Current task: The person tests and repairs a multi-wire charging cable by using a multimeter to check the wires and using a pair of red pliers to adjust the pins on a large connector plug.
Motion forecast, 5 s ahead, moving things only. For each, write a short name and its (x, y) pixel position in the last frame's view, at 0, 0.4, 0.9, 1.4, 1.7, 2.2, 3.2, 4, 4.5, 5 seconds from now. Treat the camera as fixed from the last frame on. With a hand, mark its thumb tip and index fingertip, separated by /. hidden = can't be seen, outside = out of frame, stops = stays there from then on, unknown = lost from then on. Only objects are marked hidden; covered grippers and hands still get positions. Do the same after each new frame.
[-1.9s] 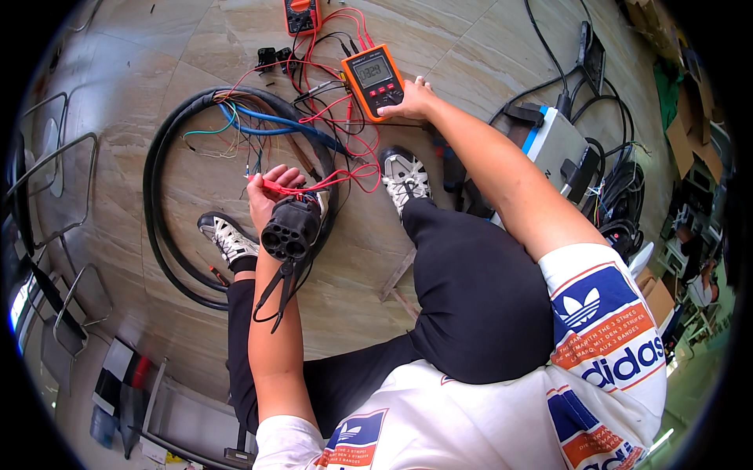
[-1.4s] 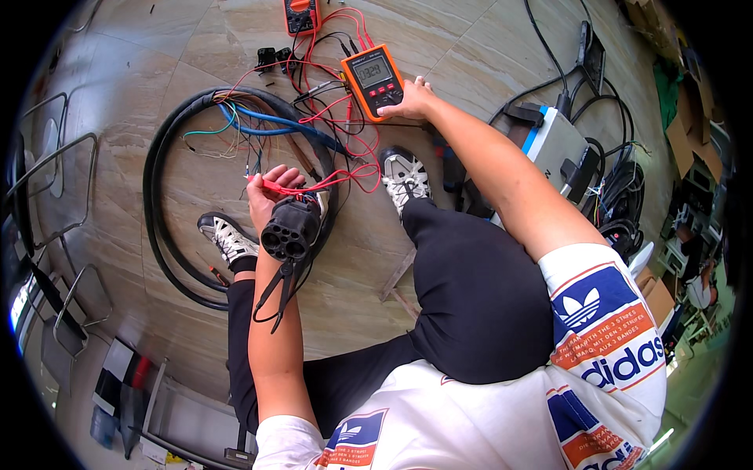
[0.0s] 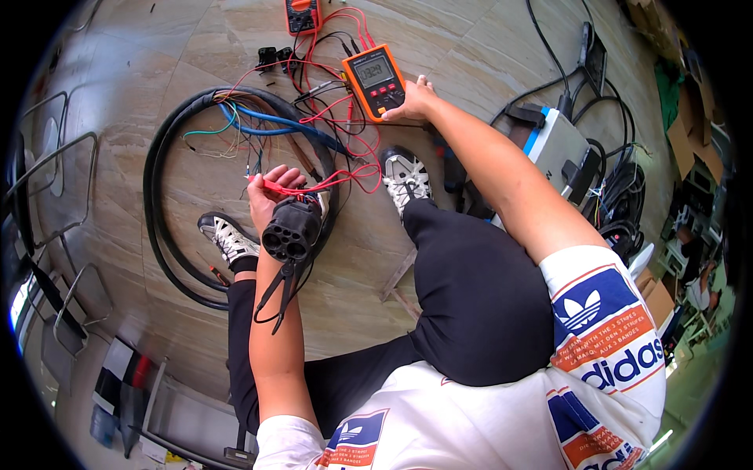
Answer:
charging cable connector plug with black head and white handle: (293, 226) (302, 223) (308, 221) (310, 220) (320, 218) (330, 210) (325, 213) (317, 219) (311, 198) (324, 136)
red plier-style test clip: (278, 187) (281, 186) (280, 183) (282, 182) (285, 180) (290, 173) (283, 183) (272, 184) (274, 176) (287, 142)
black plier-style test clip: (281, 280) (294, 275) (304, 274) (306, 275) (321, 271) (342, 261) (330, 268) (324, 274) (291, 290) (240, 276)
bunch of thin coloured cable wires: (242, 135) (237, 137) (230, 143) (230, 144) (228, 145) (229, 142) (223, 148) (228, 141) stops
left hand: (256, 176)/(283, 167) (258, 175)/(285, 166) (261, 174)/(289, 164) (262, 173)/(290, 163) (266, 170)/(294, 163) (274, 160)/(293, 152) (262, 168)/(255, 161) (222, 228)/(237, 217) (313, 297)/(285, 283) (300, 220)/(294, 217)
right hand: (383, 122)/(407, 84) (385, 122)/(401, 84) (386, 117)/(392, 89) (384, 113)/(397, 86) (393, 82)/(407, 68) (290, 174)/(297, 179) (277, 176)/(283, 188) (273, 181)/(288, 194) (284, 181)/(292, 183) (295, 138)/(300, 144)

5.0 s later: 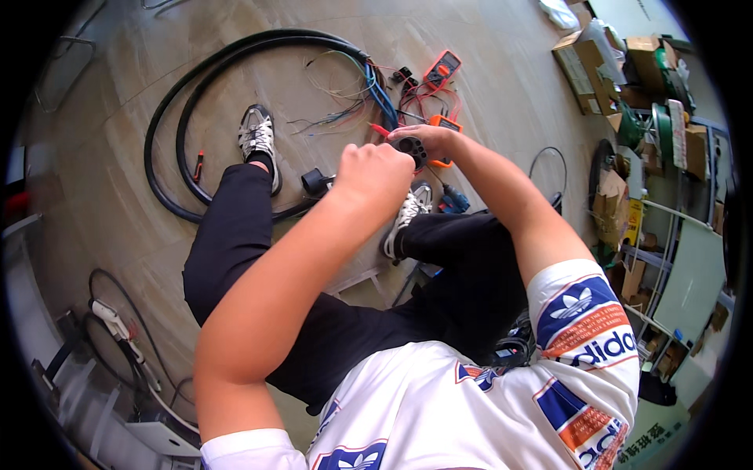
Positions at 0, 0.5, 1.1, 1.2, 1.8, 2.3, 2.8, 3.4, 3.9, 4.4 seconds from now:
charging cable connector plug with black head and white handle: (408, 152) (392, 165) (390, 201) (394, 204) (395, 196) stops
red plier-style test clip: (380, 130) (380, 134) (375, 165) (378, 170) (371, 167) (366, 169) (368, 176) stops
black plier-style test clip: (365, 162) (338, 112) (314, 175) (312, 168) (299, 165) stops
bunch of thin coloured cable wires: (346, 90) (346, 90) (346, 90) (346, 90) (346, 90) (348, 92) (337, 87) (336, 91) (335, 84) (333, 82)
left hand: (402, 179)/(393, 174) (351, 134)/(330, 143) (323, 183)/(307, 194) (322, 176)/(305, 186) (335, 118)/(328, 119) (372, 65)/(369, 63) (347, 43)/(344, 39) (326, 36)/(324, 33) (320, 31)/(318, 33) (306, 29)/(302, 27)
right hand: (392, 134)/(384, 140) (387, 144)/(382, 146) (386, 177)/(378, 167) (386, 179)/(376, 172) (385, 177)/(371, 173) (386, 177)/(373, 178) (385, 181)/(372, 182) stops

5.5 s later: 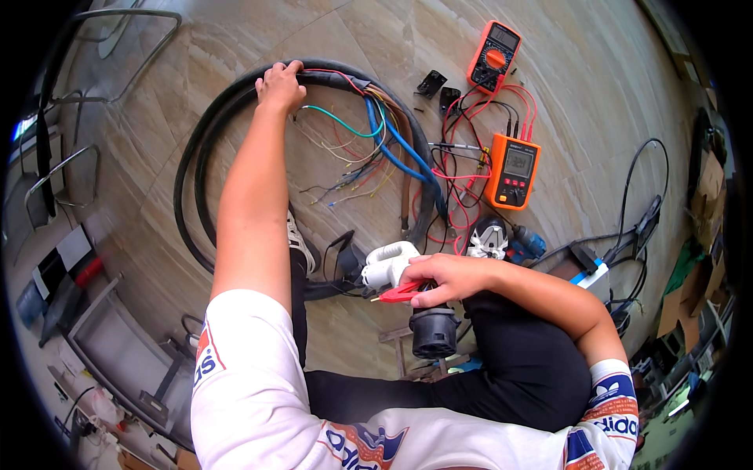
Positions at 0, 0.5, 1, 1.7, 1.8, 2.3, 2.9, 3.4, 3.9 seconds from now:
bunch of thin coloured cable wires: (347, 145) (346, 149) (346, 149) (349, 142) (349, 142) (354, 161) stops
left hand: (295, 89)/(299, 68) (283, 73)/(283, 53) (371, 177)/(370, 171) (331, 193)/(334, 184) (328, 195)/(329, 186) (340, 211)/(343, 203) (353, 185)/(347, 179) (354, 203)/(350, 199) (333, 206)/(333, 197)

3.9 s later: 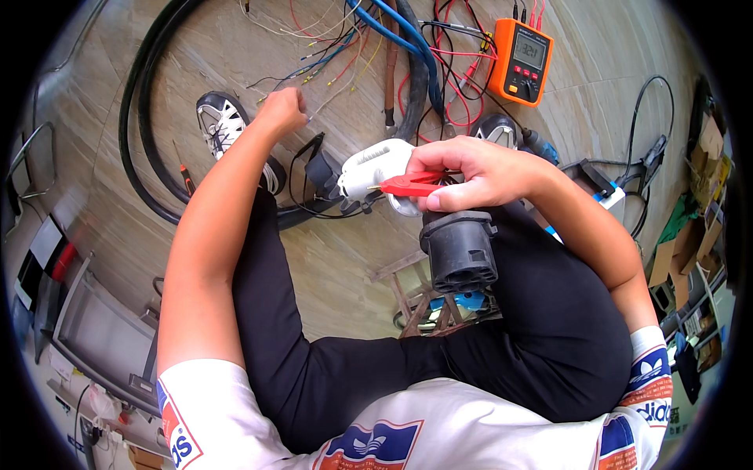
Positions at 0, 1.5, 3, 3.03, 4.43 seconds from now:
bunch of thin coloured cable wires: (327, 47) (341, 54) (317, 38) (317, 38) (332, 36)
left hand: (298, 116)/(297, 107) (360, 138)/(353, 117) (328, 116)/(329, 97) (335, 112)/(337, 95) (375, 88)/(370, 90)

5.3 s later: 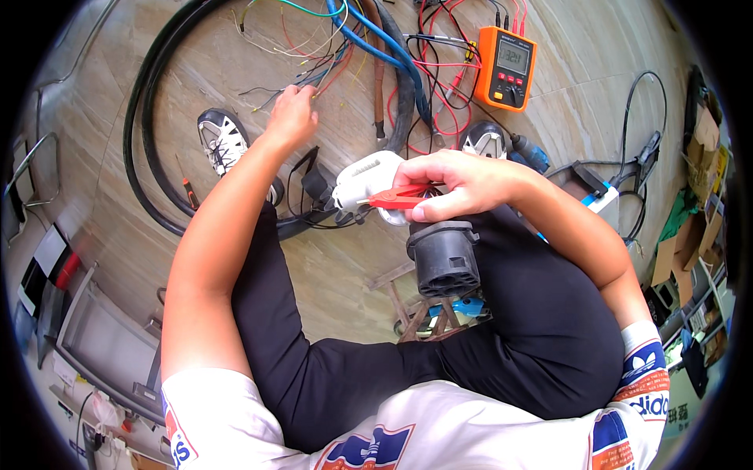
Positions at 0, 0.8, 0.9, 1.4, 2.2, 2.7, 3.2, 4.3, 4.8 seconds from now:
charging cable connector plug with black head and white handle: (431, 243) (431, 244) (431, 243) (430, 243) (430, 242) (426, 212) (420, 160) (392, 153) (399, 163)
red plier-style test clip: (399, 197) (400, 199) (400, 200) (397, 199) (395, 193) (395, 149) (570, 148) (638, 264) (624, 311)
bunch of thin coloured cable wires: (318, 54) (319, 54) (319, 54) (318, 54) (320, 70) stops
left hand: (313, 115)/(316, 95) (299, 84)/(290, 63) (301, 76)/(292, 58) (300, 73)/(298, 71) (317, 112)/(318, 101) (396, 169)/(403, 151) (385, 131)/(411, 127) (434, 181)/(384, 130) (443, 187)/(383, 136)
right hand: (417, 220)/(407, 205) (418, 221)/(407, 205) (419, 221)/(407, 205) (416, 221)/(408, 206) (410, 218)/(402, 203) (415, 175)/(407, 151) (585, 184)/(579, 142) (640, 285)/(633, 263) (616, 337)/(607, 309)

